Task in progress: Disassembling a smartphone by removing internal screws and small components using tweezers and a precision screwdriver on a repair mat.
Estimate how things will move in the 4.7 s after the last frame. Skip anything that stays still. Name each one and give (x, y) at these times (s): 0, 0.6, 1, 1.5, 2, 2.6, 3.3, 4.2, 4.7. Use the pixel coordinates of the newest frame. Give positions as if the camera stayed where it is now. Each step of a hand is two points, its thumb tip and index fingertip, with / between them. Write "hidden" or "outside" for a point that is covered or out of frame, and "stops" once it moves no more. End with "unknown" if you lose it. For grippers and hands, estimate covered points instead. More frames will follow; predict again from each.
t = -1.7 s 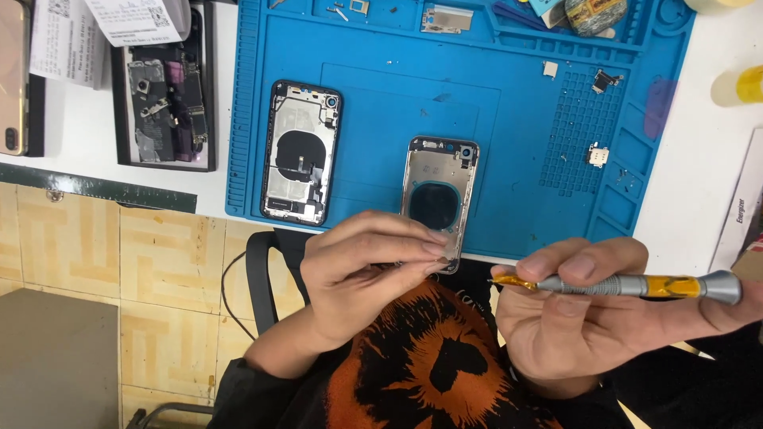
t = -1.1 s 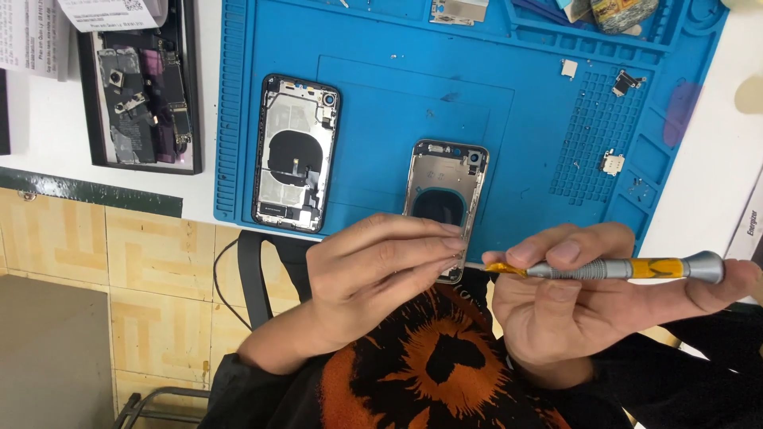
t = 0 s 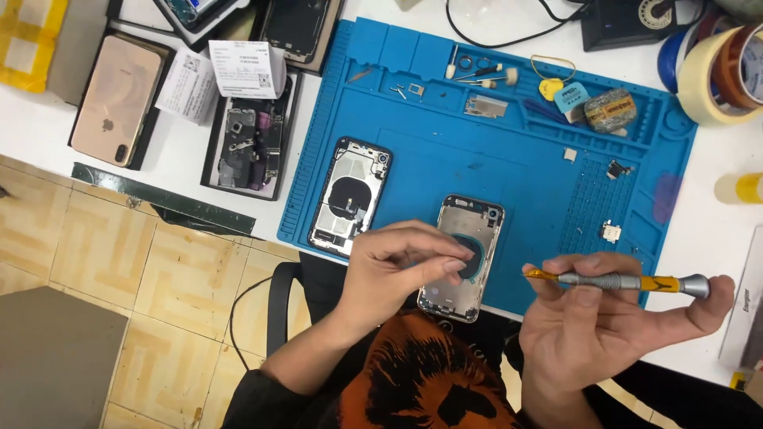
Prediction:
silver precision screwdriver with yellow tape: (618, 281) (597, 306) (589, 292) (584, 306) (575, 312) (574, 309) (593, 315) (590, 299) (592, 299)
left hand: (460, 266)/(465, 254) (481, 295)/(478, 268) (477, 269)/(478, 251) (478, 286)/(481, 268) (474, 286)/(477, 272) (476, 285)/(478, 270) (479, 293)/(481, 275) (484, 298)/(486, 281) (486, 298)/(487, 280)
right hand: (589, 272)/(709, 282) (558, 306)/(696, 314) (546, 290)/(687, 298) (546, 311)/(666, 316) (545, 312)/(669, 328) (537, 312)/(661, 318) (552, 315)/(689, 324) (551, 296)/(681, 303) (553, 296)/(682, 305)

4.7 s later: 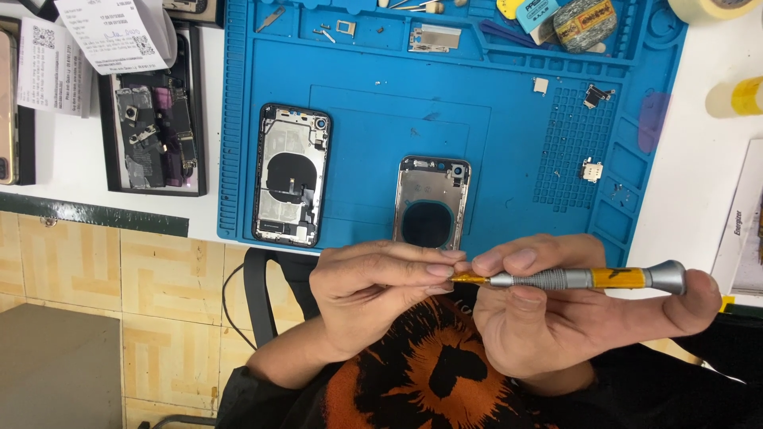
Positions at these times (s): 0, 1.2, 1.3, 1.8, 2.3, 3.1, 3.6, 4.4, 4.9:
silver precision screwdriver with yellow tape: (570, 279) (553, 291) (553, 291) (548, 284) (545, 275) (542, 296) (549, 277) (459, 123) (440, 114)
left hand: (443, 293)/(442, 274) (432, 282)/(437, 270) (433, 284)/(436, 270) (433, 277)/(436, 265) (434, 274)/(438, 261) (445, 273)/(438, 244) (450, 271)/(433, 233) (391, 184)/(400, 156) (385, 167)/(397, 143)
right hand: (525, 274)/(682, 283) (508, 286)/(672, 307) (510, 285)/(672, 309) (501, 278)/(650, 294) (496, 273)/(643, 283) (489, 284)/(637, 334) (502, 267)/(648, 304) (445, 138)/(483, 101) (439, 128)/(455, 90)

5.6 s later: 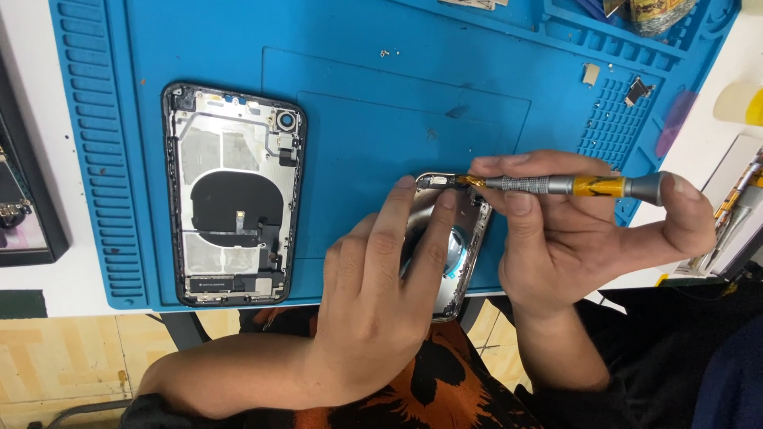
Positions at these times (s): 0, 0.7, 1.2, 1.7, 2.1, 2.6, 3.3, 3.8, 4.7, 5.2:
silver precision screwdriver with yellow tape: (560, 186) (557, 188) (551, 196) (521, 214) (507, 217) (506, 210) (499, 195) (496, 205) (610, 179) (555, 165)
left hand: (443, 227)/(444, 194) (441, 223)/(445, 191) (439, 220)/(447, 191) (443, 207)/(439, 188) (437, 202)/(431, 174) (432, 195)/(428, 169) (436, 194)/(429, 168) (435, 196)/(428, 169) (438, 202)/(442, 177) (444, 200)/(448, 168)
right hand: (522, 181)/(661, 193) (517, 176)/(643, 197) (506, 179)/(635, 222) (505, 224)/(579, 253) (489, 204)/(551, 243) (487, 201)/(556, 231) (482, 193)/(544, 216) (471, 216)/(520, 215) (576, 179)/(743, 190) (526, 173)/(650, 160)

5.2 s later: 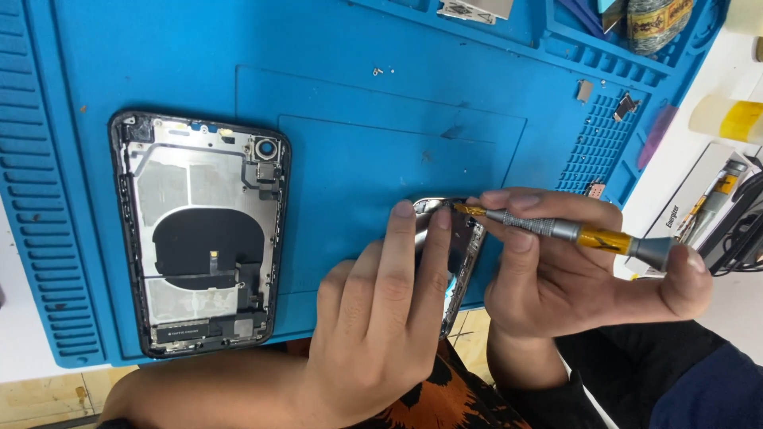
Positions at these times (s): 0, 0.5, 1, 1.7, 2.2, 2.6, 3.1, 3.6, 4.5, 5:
silver precision screwdriver with yellow tape: (563, 230) (536, 218) (513, 246) (515, 245) (528, 253) (512, 255) (520, 269) (501, 259) (545, 234) (594, 226)
left hand: (439, 250)/(442, 214) (424, 253)/(424, 207) (425, 240)/(424, 204) (424, 238)/(418, 199) (422, 241)/(418, 201) (420, 241)/(415, 204) (424, 236)/(417, 205) (423, 233)/(417, 205) (430, 233)/(427, 200) (449, 229)/(458, 207)
right hand: (525, 224)/(679, 256) (508, 219)/(625, 239) (492, 228)/(570, 298) (495, 240)/(582, 297) (520, 291)/(615, 317) (498, 291)/(566, 316) (518, 288)/(593, 332) (505, 270)/(560, 301) (507, 220)/(635, 265) (531, 213)/(589, 210)

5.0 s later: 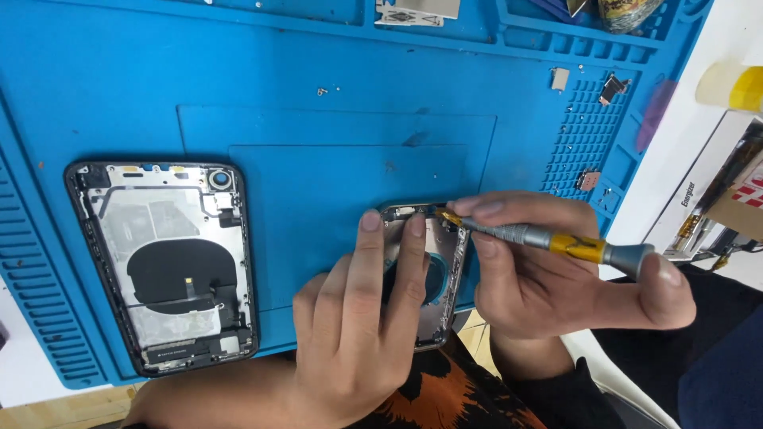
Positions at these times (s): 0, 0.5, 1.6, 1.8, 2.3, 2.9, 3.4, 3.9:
silver precision screwdriver with yellow tape: (544, 240) (719, 367) hidden hidden hidden hidden hidden hidden
black phone housing with charging coil and flex cables: (170, 269) (170, 269) (170, 269) (170, 269) (172, 295) (195, 310) (212, 305) (213, 313)
left hand: (412, 244)/(415, 223) (448, 332)/(473, 322) outside outside (333, 404)/outside (340, 408)/outside outside outside
right hand: (485, 227)/(534, 224) (699, 377)/outside (759, 321)/(745, 333) (737, 316)/(751, 296) (761, 300)/(759, 283) outside (703, 249)/(716, 246) (662, 243)/(667, 232)

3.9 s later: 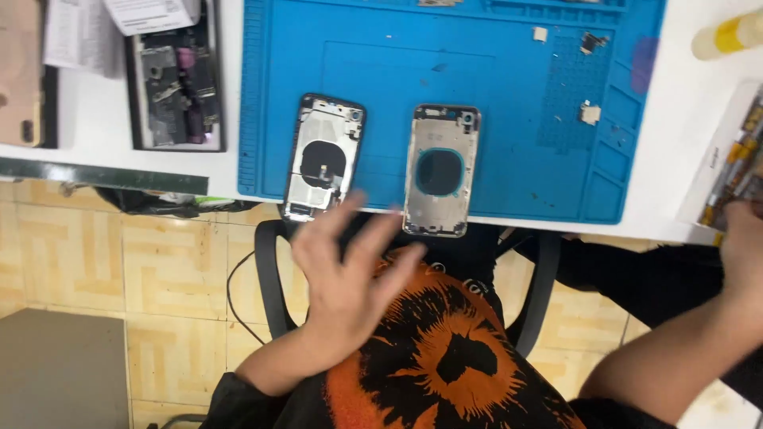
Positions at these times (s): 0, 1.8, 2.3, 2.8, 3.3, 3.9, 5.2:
metal tweezers with yellow-taped end: hidden hidden hidden hidden (516, 234) (370, 87) (344, 90)
left hand: (424, 246)/(395, 214) (694, 192)/(710, 175) (684, 195)/(702, 176) (605, 261)/(629, 246) (365, 273)/(376, 251) (300, 166)/(300, 149) (288, 163)/(290, 150)
right hand: (732, 208)/(737, 197) (732, 270)/(716, 293) unknown

